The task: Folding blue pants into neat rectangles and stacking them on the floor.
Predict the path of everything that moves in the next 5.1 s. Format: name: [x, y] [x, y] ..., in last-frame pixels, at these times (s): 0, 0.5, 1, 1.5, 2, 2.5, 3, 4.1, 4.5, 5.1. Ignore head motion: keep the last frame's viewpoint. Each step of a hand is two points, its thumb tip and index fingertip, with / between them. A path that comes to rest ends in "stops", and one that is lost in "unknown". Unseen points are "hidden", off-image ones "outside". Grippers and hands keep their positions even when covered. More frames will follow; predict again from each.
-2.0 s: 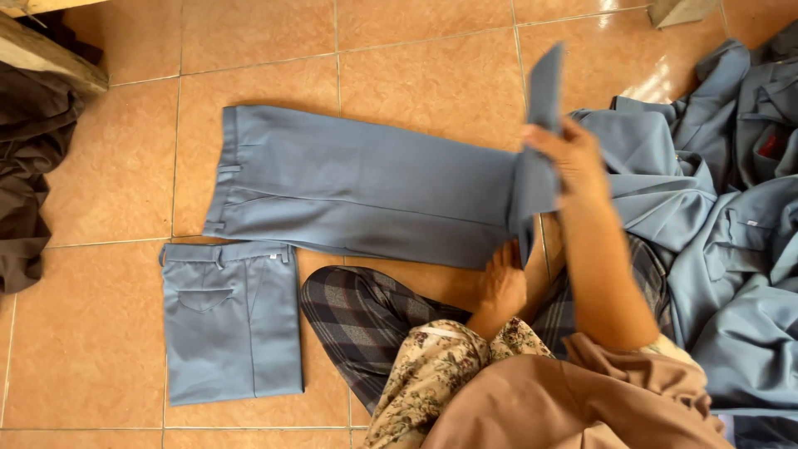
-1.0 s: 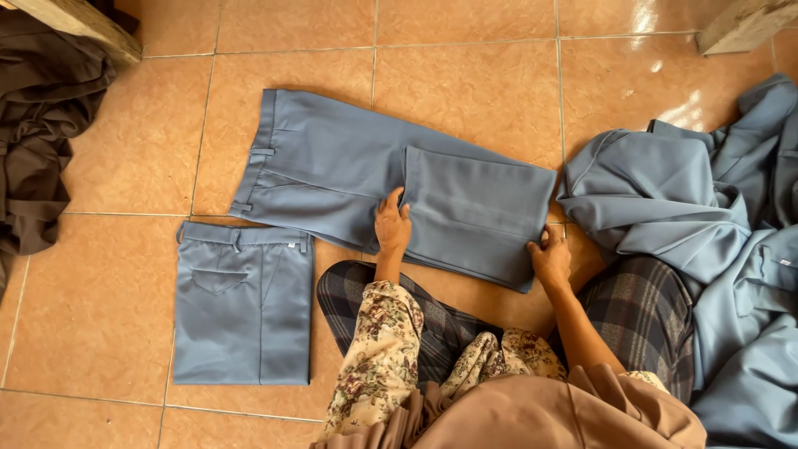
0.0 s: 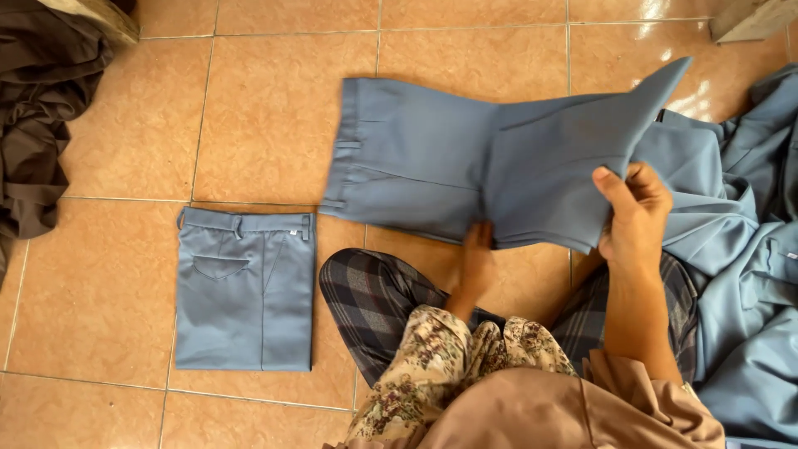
blue pants: [493, 165] [478, 187] [481, 188] [471, 191] [476, 198] [408, 211] [467, 185] [376, 229] [102, 330] [140, 359]
left hand: [485, 254]/[487, 223] [532, 279]/[531, 278] [394, 209]/[387, 205] [382, 223]/[367, 219] [414, 218]/[384, 216] [387, 200]/[379, 185] [487, 239]/[482, 268] [341, 255]/[335, 241] [166, 384]/[124, 377] [204, 410]/[181, 421]
right hand: [601, 175]/[610, 184] [457, 212]/[457, 197] [492, 264]/[496, 237] [489, 266]/[492, 239] [476, 283]/[497, 235] [464, 276]/[455, 268] [494, 255]/[493, 251] [471, 152]/[468, 147] [242, 212]/[249, 181] [250, 264]/[271, 248]

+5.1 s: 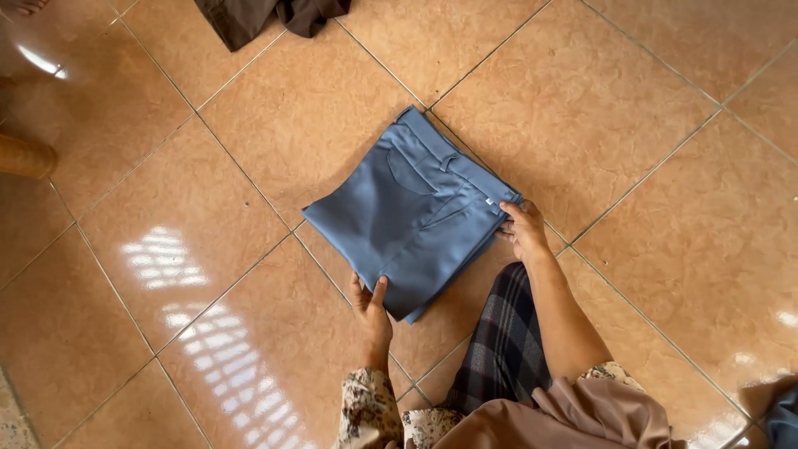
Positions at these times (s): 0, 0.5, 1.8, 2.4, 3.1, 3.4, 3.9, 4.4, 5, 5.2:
blue pants: [411, 212] [420, 211] outside stops
left hand: [383, 275]/[358, 264] [388, 286]/[362, 279] [626, 239]/[625, 206] [794, 361]/outside outside outside outside outside outside outside
right hand: [499, 200]/[515, 199] [504, 210]/[519, 210] [651, 254]/[690, 231] outside outside outside outside outside outside outside

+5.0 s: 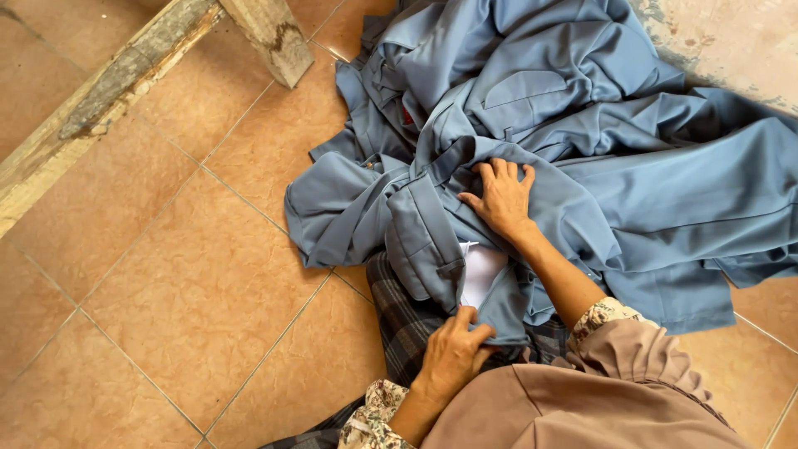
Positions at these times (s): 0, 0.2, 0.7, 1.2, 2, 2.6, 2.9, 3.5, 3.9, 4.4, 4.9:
blue pants: [580, 224] [572, 231] [548, 247] [506, 267] [486, 289] [514, 271] [491, 223] [429, 240] [401, 227] [312, 287] [281, 320]
left hand: [490, 344]/[486, 335] [466, 338]/[460, 325] [402, 333]/[411, 339] [399, 347]/[379, 332] [365, 336]/[366, 335] [302, 205]/[306, 206] [233, 142]/[267, 153] [108, 233]/[130, 236] [174, 365]/[187, 371] outside [205, 383]/[232, 393]
right hand: [463, 194]/[478, 170] [455, 199]/[471, 179] [470, 139]/[465, 111] [376, 296]/[357, 294] [349, 346]/[342, 338] [519, 272]/[518, 283] [628, 219]/[622, 206] [423, 274]/[421, 261] [373, 256]/[375, 255] [279, 344]/[285, 336] [261, 375]/[267, 371]

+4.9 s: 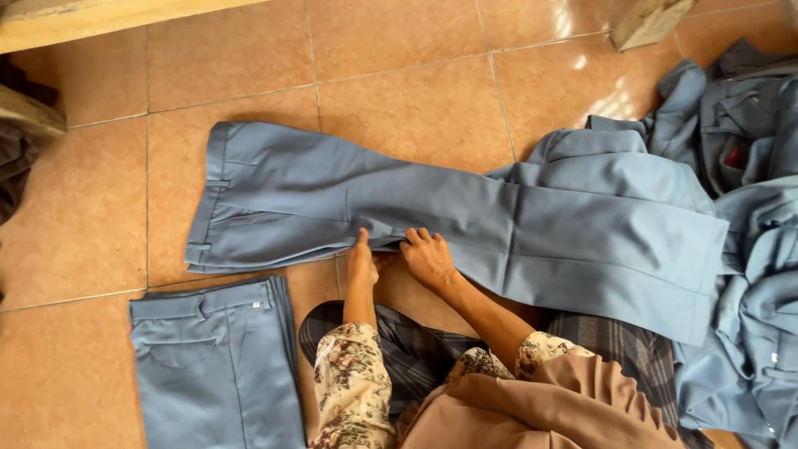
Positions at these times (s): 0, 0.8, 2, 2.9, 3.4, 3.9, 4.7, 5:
blue pants: [455, 224] [348, 227] [367, 217] [362, 215] [404, 228] [391, 233] [333, 228] [334, 228]
left hand: [365, 218]/[361, 240] [250, 246]/[215, 268] [343, 169]/[342, 168] [397, 243]/[384, 218] [457, 279]/[423, 235] [494, 319]/[484, 289] [355, 240]/[332, 229] [331, 253]/[315, 235]
right hand: [406, 249]/[412, 251] [500, 235]/[490, 228] [570, 207]/[571, 206] [544, 206]/[561, 201] [646, 223]/[642, 209] [581, 176]/[588, 140] [503, 237]/[507, 223] [484, 251]/[492, 240]

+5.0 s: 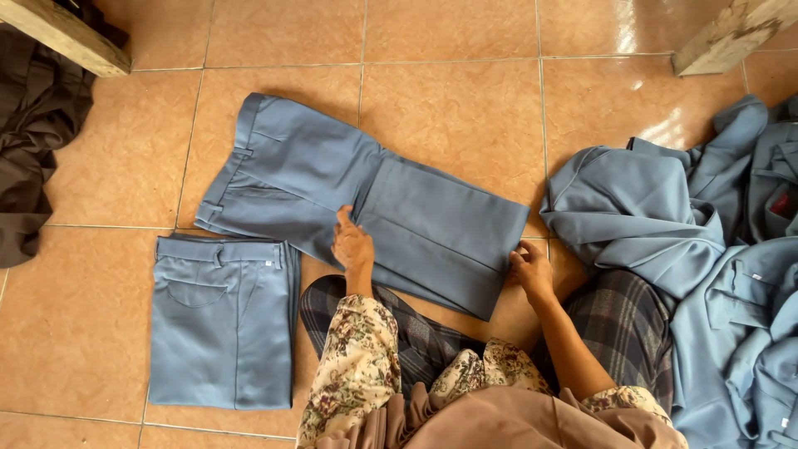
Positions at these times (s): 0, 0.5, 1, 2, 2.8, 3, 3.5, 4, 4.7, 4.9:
blue pants: [368, 206] [383, 207] [484, 202] [456, 214] [456, 212] [456, 211] [372, 234] [445, 216] [446, 235] [433, 232]
left hand: [361, 229]/[349, 209] [380, 240]/[372, 209] [481, 295]/[492, 264] [381, 233]/[372, 228] [390, 248]/[363, 240] [392, 241]/[375, 237] [365, 229]/[360, 211] [460, 274]/[454, 307] [432, 279]/[417, 282] [404, 267]/[390, 262]
right hand: [511, 252]/[520, 243] [522, 232]/[528, 234] [580, 185]/[592, 190] [483, 271]/[484, 246] [475, 291]/[497, 248] [473, 295]/[495, 247] [442, 291]/[435, 281] [474, 260]/[470, 268] [516, 217]/[518, 223] [509, 192]/[512, 196]

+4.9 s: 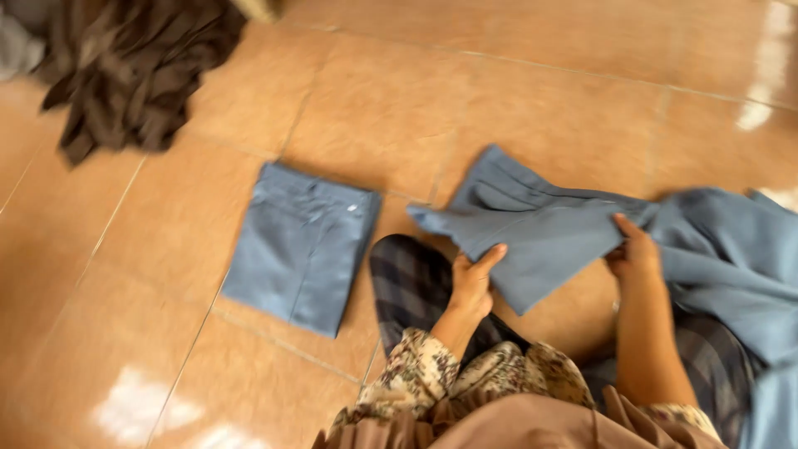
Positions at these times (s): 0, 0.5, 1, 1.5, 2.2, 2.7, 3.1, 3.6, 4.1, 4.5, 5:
blue pants: [530, 231] [303, 188] [291, 249] [299, 250] [297, 246] [297, 246] [297, 246] [297, 246] hidden hidden hidden
left hand: [503, 247]/[488, 241] [249, 253]/[234, 242] [277, 315]/[256, 314] [289, 323]/[270, 326] [315, 266]/[280, 253] [386, 219]/[359, 197] [456, 212]/[435, 185] [593, 233]/[587, 201] [758, 415]/outside outside outside
right hand: [621, 216]/[622, 223] [373, 135]/[383, 124] [348, 226]/[367, 211] [354, 228]/[371, 213] [323, 251]/[322, 221] [401, 214]/[413, 186] [475, 211]/[498, 187] [611, 241]/[650, 229] outside outside outside

